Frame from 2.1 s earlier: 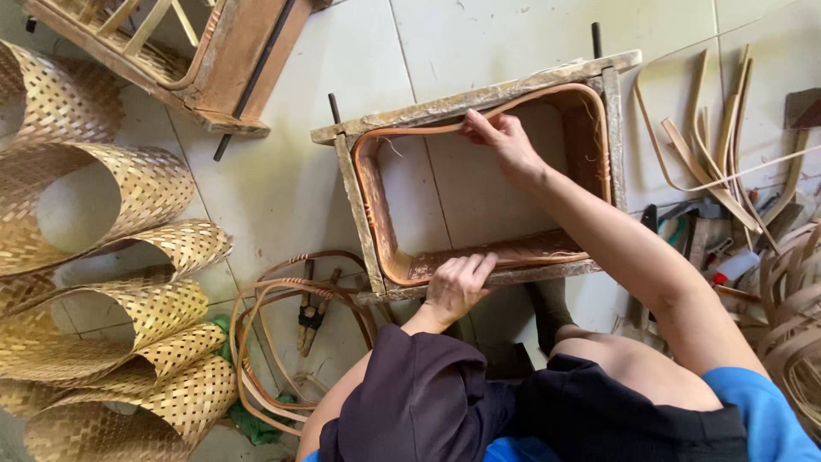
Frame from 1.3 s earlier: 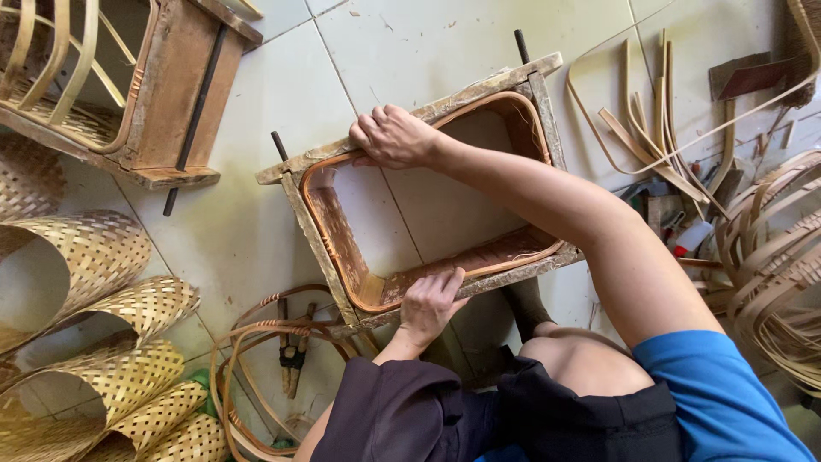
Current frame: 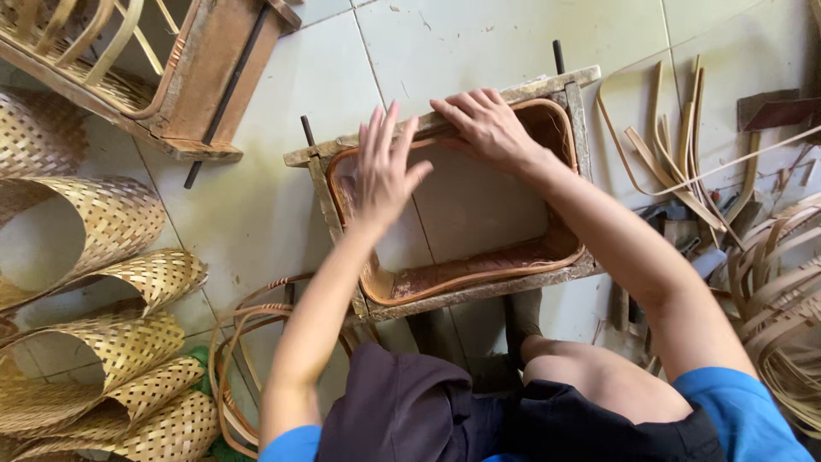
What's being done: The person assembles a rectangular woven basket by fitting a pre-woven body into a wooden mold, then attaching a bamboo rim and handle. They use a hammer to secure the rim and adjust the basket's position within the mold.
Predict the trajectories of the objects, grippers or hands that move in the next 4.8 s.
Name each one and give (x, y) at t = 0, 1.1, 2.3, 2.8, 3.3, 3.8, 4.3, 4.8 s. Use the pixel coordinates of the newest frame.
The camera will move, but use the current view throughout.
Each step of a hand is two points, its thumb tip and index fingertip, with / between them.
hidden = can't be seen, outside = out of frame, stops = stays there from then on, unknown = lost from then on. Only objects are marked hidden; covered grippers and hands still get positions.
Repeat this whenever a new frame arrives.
rectangular wooden mold: (452, 203) (452, 203) (452, 203) (452, 203) (452, 203) (453, 206) (467, 192) (460, 172)
bamboo rim hoop: (452, 205) (470, 196) (460, 201) (453, 205) (454, 203) (454, 211) (449, 192) (444, 171)
left hand: (425, 166)/(410, 124) (340, 169)/(342, 152) (434, 149)/(409, 115) (433, 145)/(404, 124) (421, 154)/(399, 113) (332, 228)/(332, 208) (300, 225)/(300, 212) (322, 214)/(319, 199)
right hand: (448, 134)/(435, 96) (429, 140)/(384, 129) (441, 144)/(431, 100) (439, 139)/(428, 108) (472, 136)/(452, 107) (568, 177)/(569, 151) (609, 159)/(627, 120) (599, 174)/(592, 145)

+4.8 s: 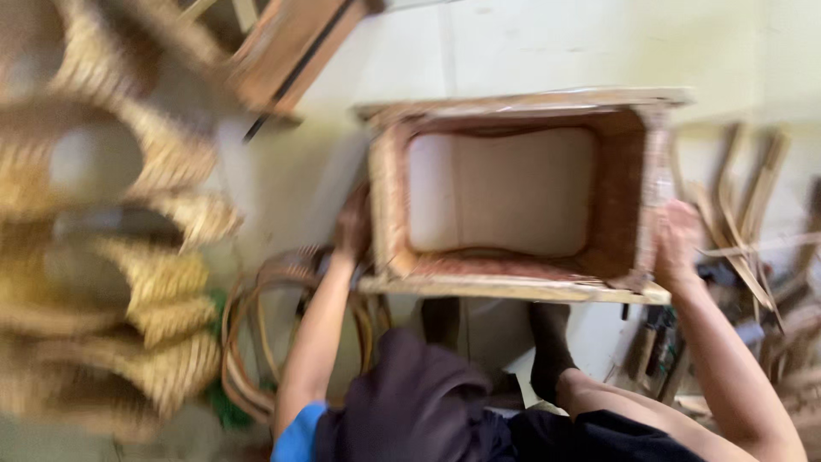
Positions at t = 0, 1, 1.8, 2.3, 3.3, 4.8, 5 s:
rectangular wooden mold: (516, 195) (493, 216) stops
bamboo rim hoop: (500, 190) (488, 222) stops
bamboo rim hoop: (298, 344) (269, 328) (525, 193) (513, 181) (507, 209) (498, 237) (500, 236)
left hand: (366, 203)/(366, 188) (366, 348)/(366, 339) (425, 258)/(420, 246) (432, 286)/(417, 257) (440, 283)/(414, 264) (429, 303)/(414, 284) (388, 206)/(371, 202)
right hand: (655, 227)/(656, 196) (624, 225)/(615, 187) (635, 258)/(663, 222) (624, 231)/(658, 191) (614, 293)/(609, 262) (491, 132)/(466, 116) (489, 140)/(462, 123)

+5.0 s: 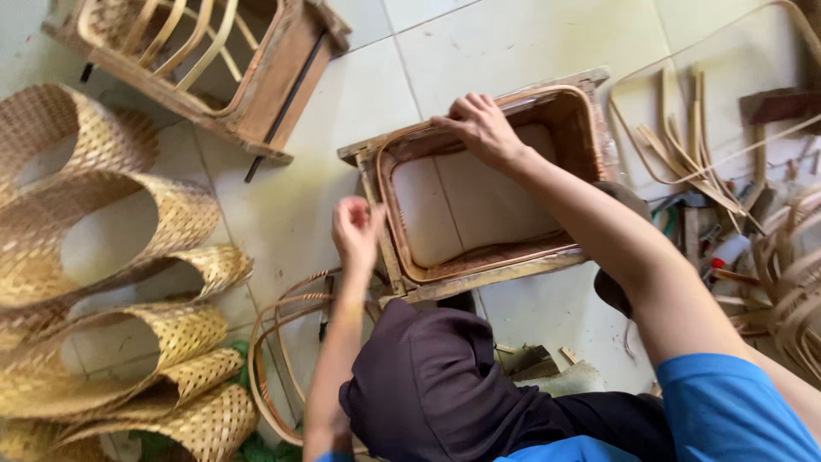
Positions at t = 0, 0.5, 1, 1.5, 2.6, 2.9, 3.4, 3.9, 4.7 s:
left hand: (384, 207)/(368, 207) (384, 196)/(367, 200) (435, 149)/(441, 136) (461, 162)/(446, 157) (465, 155)/(460, 126) (492, 157)/(458, 123) (491, 156)/(457, 127) (481, 150)/(455, 126) (418, 327)/(425, 292)
right hand: (457, 125)/(431, 116) (464, 146)/(441, 142) (462, 144)/(449, 130) (572, 133)/(585, 79) (600, 275)/(580, 249) (547, 283)/(541, 273) (481, 299)/(476, 286) (462, 291)/(464, 282) (529, 296)/(499, 273)

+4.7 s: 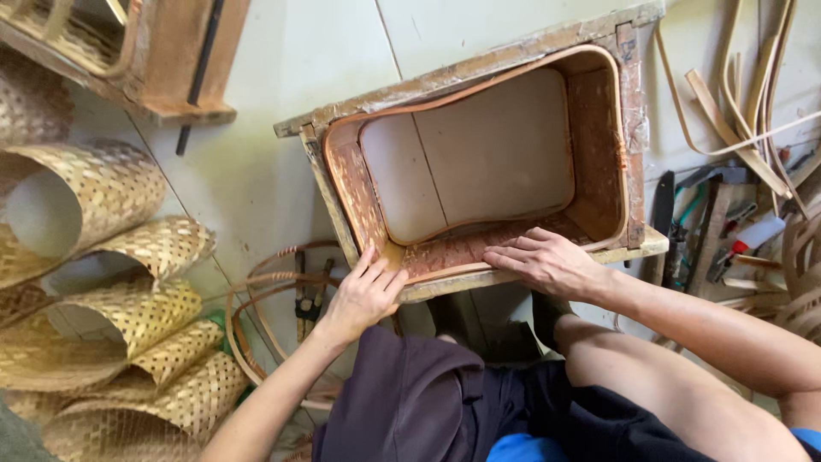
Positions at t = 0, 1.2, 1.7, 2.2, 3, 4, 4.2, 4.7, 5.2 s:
rectangular wooden mold: (477, 160) (476, 47) (440, 46) (435, 42) (447, 53) (501, 46) (495, 49) (489, 47) (486, 68)
bamboo rim hoop: (464, 157) (494, 61) (512, 80) (512, 80) (512, 80) (512, 80) (512, 80) (512, 80) (498, 90)
bamboo rim hoop: (477, 164) (509, 42) (528, 66) (528, 66) (528, 66) (528, 66) (528, 66) (528, 66) (511, 76)
small dark metal wrench: hidden hidden (648, 276) (641, 262) (556, 224) hidden hidden hidden hidden
left hand: (396, 301)/(403, 267) (339, 184)/(327, 158) (365, 224)/(348, 219) (359, 220)/(356, 219) (374, 223)/(368, 226) (408, 202)/(390, 205) (406, 205)/(387, 208) (404, 206)/(386, 215) (395, 223)/(379, 228)
right hand: (519, 274)/(487, 249) (520, 237)/(513, 234) (661, 225)/(665, 220) (623, 258)/(631, 241) (551, 234)/(552, 229) (572, 207)/(578, 203) (581, 199)/(583, 193) (569, 211)/(575, 207) (560, 230)/(573, 222)

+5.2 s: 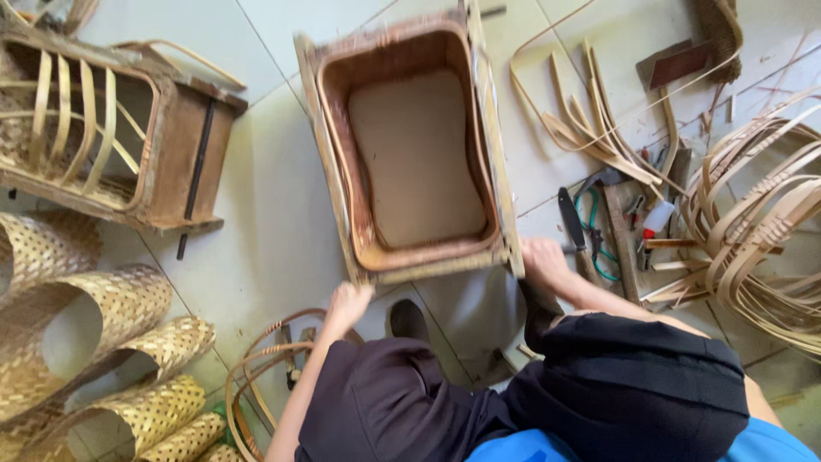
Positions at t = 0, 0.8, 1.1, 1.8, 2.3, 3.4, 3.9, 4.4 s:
rectangular wooden mold: (408, 148) (405, 217) (404, 221) (407, 221) (416, 215) (414, 203) (394, 175) (405, 182)
bamboo rim hoop: (413, 159) (417, 185) (417, 185) (417, 185) (417, 185) (417, 185) (396, 169) (405, 174)
bamboo rim hoop: (407, 145) (410, 192) (410, 192) (410, 192) (410, 192) (410, 192) (388, 170) (400, 179)
small dark metal wrench: hidden (508, 53) (474, 63) (513, 54) (513, 42) (559, 150) hidden hidden
left hand: (369, 285)/(358, 294) (321, 84)/(309, 102) (318, 95)/(321, 106) (319, 100)/(321, 115) (317, 82)/(325, 104) (367, 224)/(313, 205) (323, 223)/(305, 212) (316, 164)/(311, 133)
right hand: (510, 258)/(518, 249) (488, 64)/(494, 53) (464, 96)/(472, 88) (465, 61)/(470, 60) (463, 66)/(456, 55) (552, 157)/(556, 151) (489, 136)/(453, 114) (498, 228)/(478, 207)

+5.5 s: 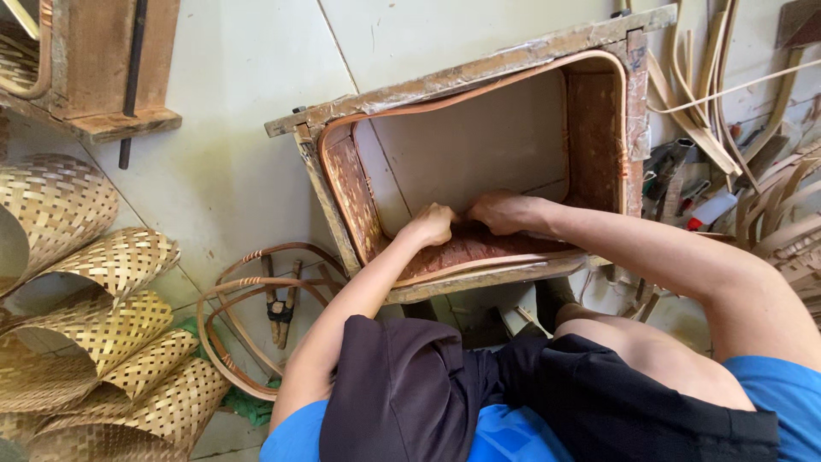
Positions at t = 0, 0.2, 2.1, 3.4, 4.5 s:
bamboo rim hoop: (462, 154) (462, 156) (430, 87) stops
woven bamboo basket body: (115, 421) (115, 421) (115, 421) outside (418, 99)
left hand: (440, 227)/(456, 221) (445, 234)/(450, 231) outside outside (410, 237)/(434, 223)
right hand: (491, 222)/(468, 223) (479, 224)/(476, 227) (506, 127)/(476, 91) (589, 86)/(591, 33) outside

